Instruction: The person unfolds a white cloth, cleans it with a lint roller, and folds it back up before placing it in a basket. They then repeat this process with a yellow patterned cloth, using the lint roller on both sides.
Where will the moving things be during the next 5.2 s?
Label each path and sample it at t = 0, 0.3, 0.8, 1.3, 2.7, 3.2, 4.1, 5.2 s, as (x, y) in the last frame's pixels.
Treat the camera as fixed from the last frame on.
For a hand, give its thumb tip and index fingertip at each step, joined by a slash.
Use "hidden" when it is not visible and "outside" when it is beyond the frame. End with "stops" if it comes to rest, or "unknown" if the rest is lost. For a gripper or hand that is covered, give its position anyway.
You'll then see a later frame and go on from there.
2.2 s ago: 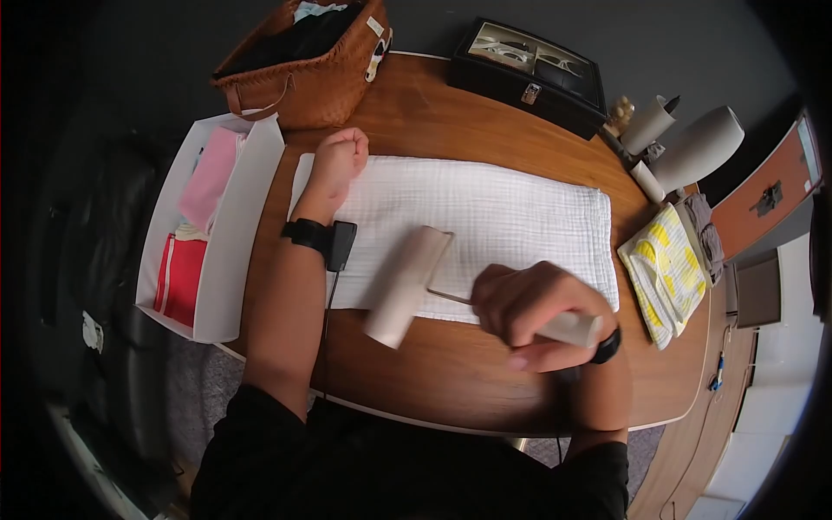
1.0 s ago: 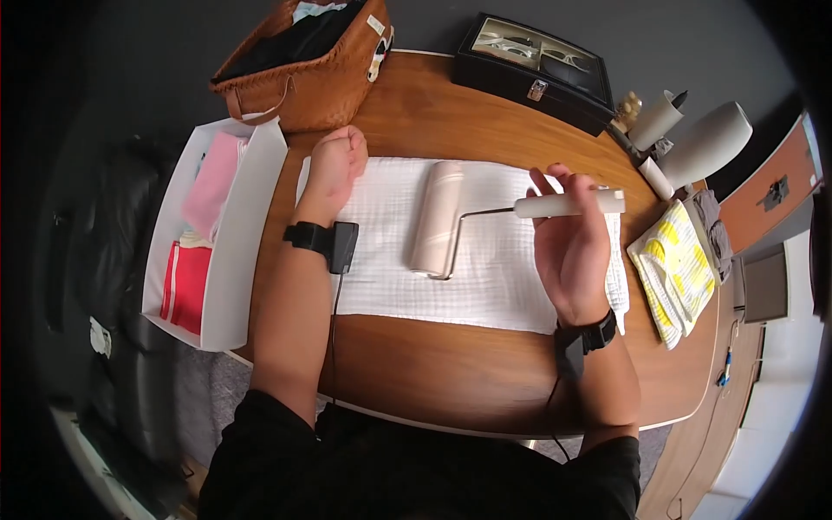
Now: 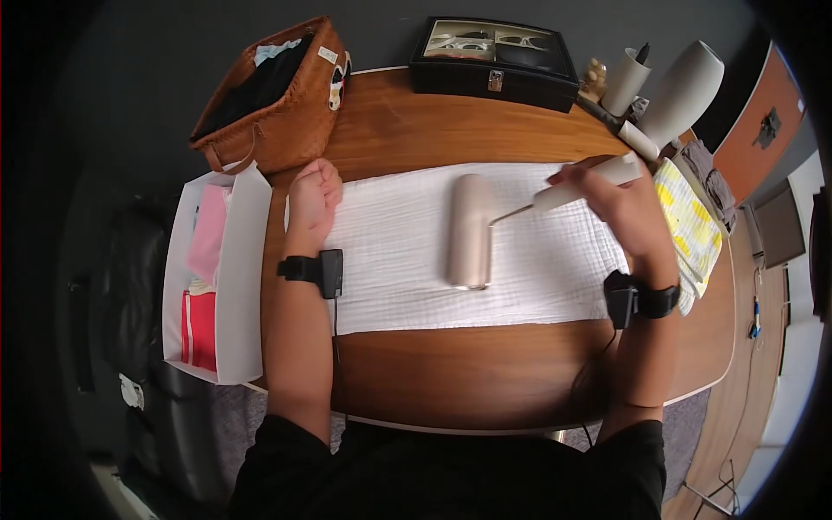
lint roller: (480, 229) (564, 236) (513, 243) (448, 253) (583, 253) (622, 245) (578, 238) (592, 237)
right hand: (574, 174)/(562, 182) (645, 174)/(637, 182) (567, 171)/(565, 191) (506, 203)/(507, 218) (653, 170)/(650, 172) (665, 186)/(668, 195) (641, 158)/(635, 170) (644, 165)/(643, 172)

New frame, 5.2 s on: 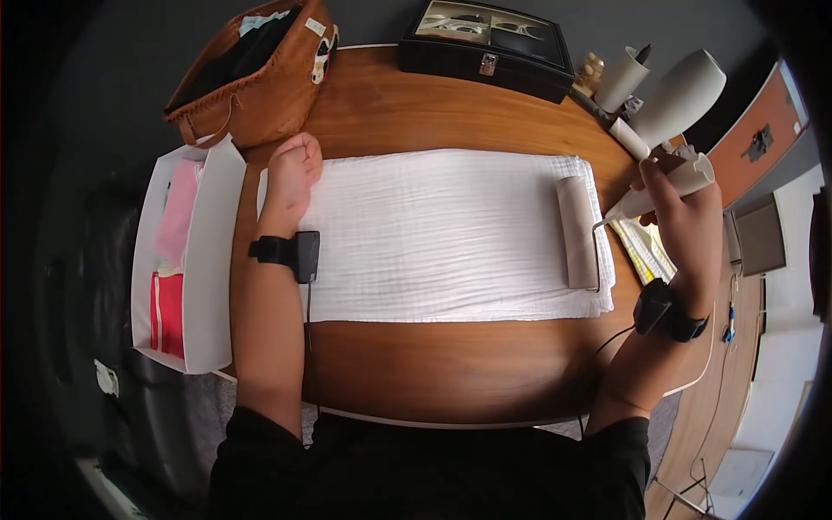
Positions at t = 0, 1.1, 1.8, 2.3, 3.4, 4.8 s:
lint roller: (584, 231) (548, 233) (481, 230) (580, 251) (541, 242) (565, 261)
right hand: (644, 163)/(641, 170) (626, 160)/(625, 176) (602, 198)/(591, 202) (642, 175)/(642, 186) (592, 163)/(587, 163) (572, 181)/(569, 155)

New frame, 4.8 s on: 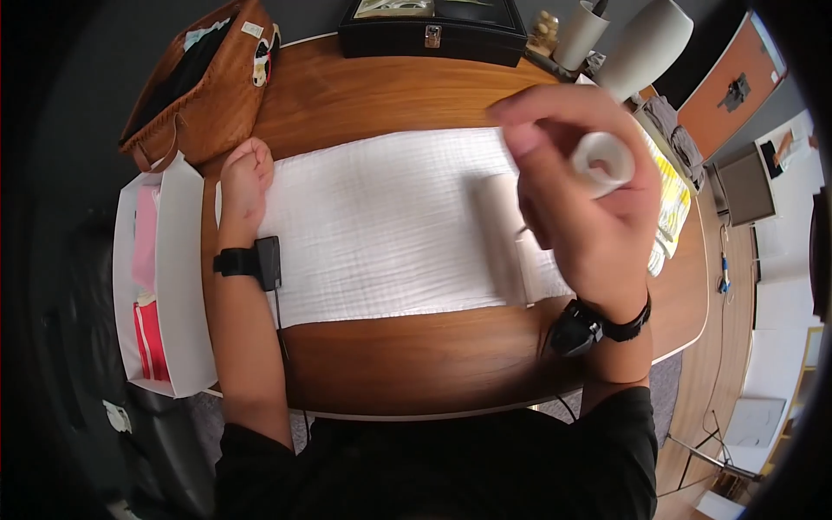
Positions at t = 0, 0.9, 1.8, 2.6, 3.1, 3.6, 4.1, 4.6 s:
lint roller: (512, 235) (521, 212) (525, 167) (589, 175) (672, 226) (632, 219) stops
white cloth: (403, 224) (403, 224) (403, 224) (403, 224) (425, 216) (403, 249) (464, 238) (455, 209)
left hand: (260, 158)/(260, 160) (261, 160)/(261, 160) (260, 157)/(261, 162) (251, 160)/(258, 163) (264, 265)/(224, 252) (187, 238)/(179, 218) (468, 159)/(436, 107) (544, 232)/(536, 183)
right hand: (509, 140)/(499, 109) (586, 76)/(582, 62) (663, 69)/(657, 69) (657, 73)/(661, 84) (681, 100)/(668, 130) (636, 88)/(630, 105) (622, 105)/(620, 112) (609, 115)/(611, 120)

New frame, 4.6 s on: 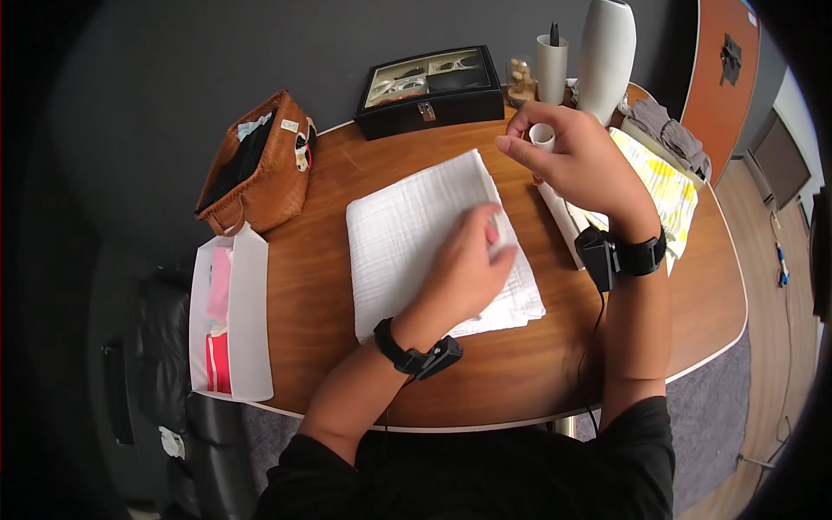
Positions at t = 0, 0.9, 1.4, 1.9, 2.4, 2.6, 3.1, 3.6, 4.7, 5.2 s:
lint roller: (566, 218) (560, 227) (490, 213) (408, 235) (446, 204) (447, 170) (427, 219) (396, 255) (396, 182) (391, 208)
white cloth: (432, 247) (444, 259) (424, 232) (443, 246) (422, 234) stops
left hand: (512, 255)/(499, 216) (406, 266)/(393, 226) (400, 235)/(371, 210) (379, 247)/(369, 229) (379, 262)/(371, 249) (386, 270)/(377, 253) (388, 270)/(380, 259) (396, 277)/(390, 269) (387, 272)/(379, 263) (384, 269)/(376, 259)
right hand: (503, 145)/(521, 146) (481, 169)/(500, 169) (478, 125)/(480, 136) (539, 242)/(520, 268) (411, 322)/(429, 306) (417, 278)/(436, 262) (405, 334)/(441, 311) (411, 336)/(461, 308) (408, 256)/(438, 250) (394, 276)/(430, 267)

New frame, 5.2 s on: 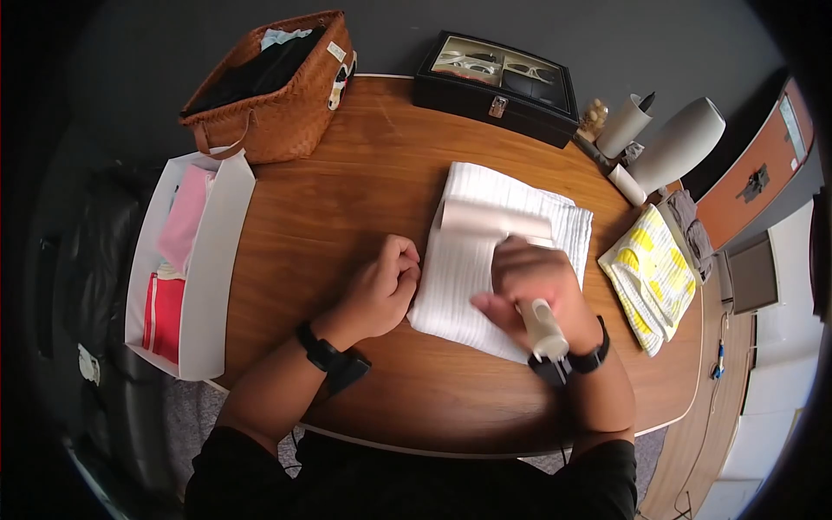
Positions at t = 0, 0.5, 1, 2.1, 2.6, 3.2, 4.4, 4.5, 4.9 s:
lint roller: (497, 225) (477, 329) (492, 271) (532, 253) (540, 334) (528, 299) (498, 205) (502, 237) (499, 235)
white cloth: (486, 260) (486, 260) (486, 260) (486, 260) (520, 267) (487, 256) (466, 262) stops
left hand: (414, 270)/(410, 256) (413, 276)/(416, 257) (412, 268)/(415, 254) (434, 286)/(428, 261) (460, 200)/(450, 200) (417, 202)/(394, 203) (393, 214)/(376, 202) stops
right hand: (473, 308)/(522, 312) (493, 433)/(545, 409) (497, 397)/(545, 360) (498, 375)/(539, 348) (510, 472)/(542, 427) (514, 429)/(547, 398) (496, 342)/(530, 312) (498, 389)/(531, 351) (480, 380)/(496, 364)

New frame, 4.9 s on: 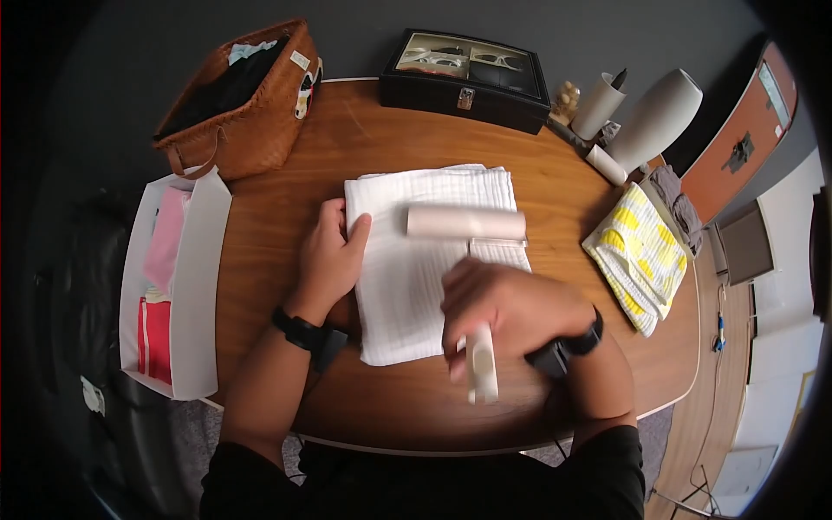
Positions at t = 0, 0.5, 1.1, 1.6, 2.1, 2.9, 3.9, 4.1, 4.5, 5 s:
lint roller: (467, 227) (471, 335) (467, 312) (466, 300) (469, 191) (464, 210) (445, 364) (460, 339) (411, 299) (391, 310)
white cloth: (435, 260) (439, 262) (438, 261) (434, 260) (425, 259) (434, 257) (435, 252) (426, 252) (420, 254) (418, 256)
left hand: (366, 217)/(349, 207) (366, 219)/(348, 207) (366, 220)/(350, 208) (365, 221)/(348, 209) (362, 218)/(348, 208) (365, 219)/(351, 210) (377, 230)/(361, 221) (376, 230)/(360, 220) (371, 223)/(360, 220) (343, 203)/(358, 215)
right hand: (460, 379)/(476, 361) (469, 484)/(480, 463) (507, 469)/(491, 451) (503, 449)/(489, 425) (451, 321)/(447, 305) (461, 338)/(463, 319) (508, 429)/(497, 414) (547, 265)/(524, 278) (495, 200)/(493, 223) (448, 258)/(445, 294)

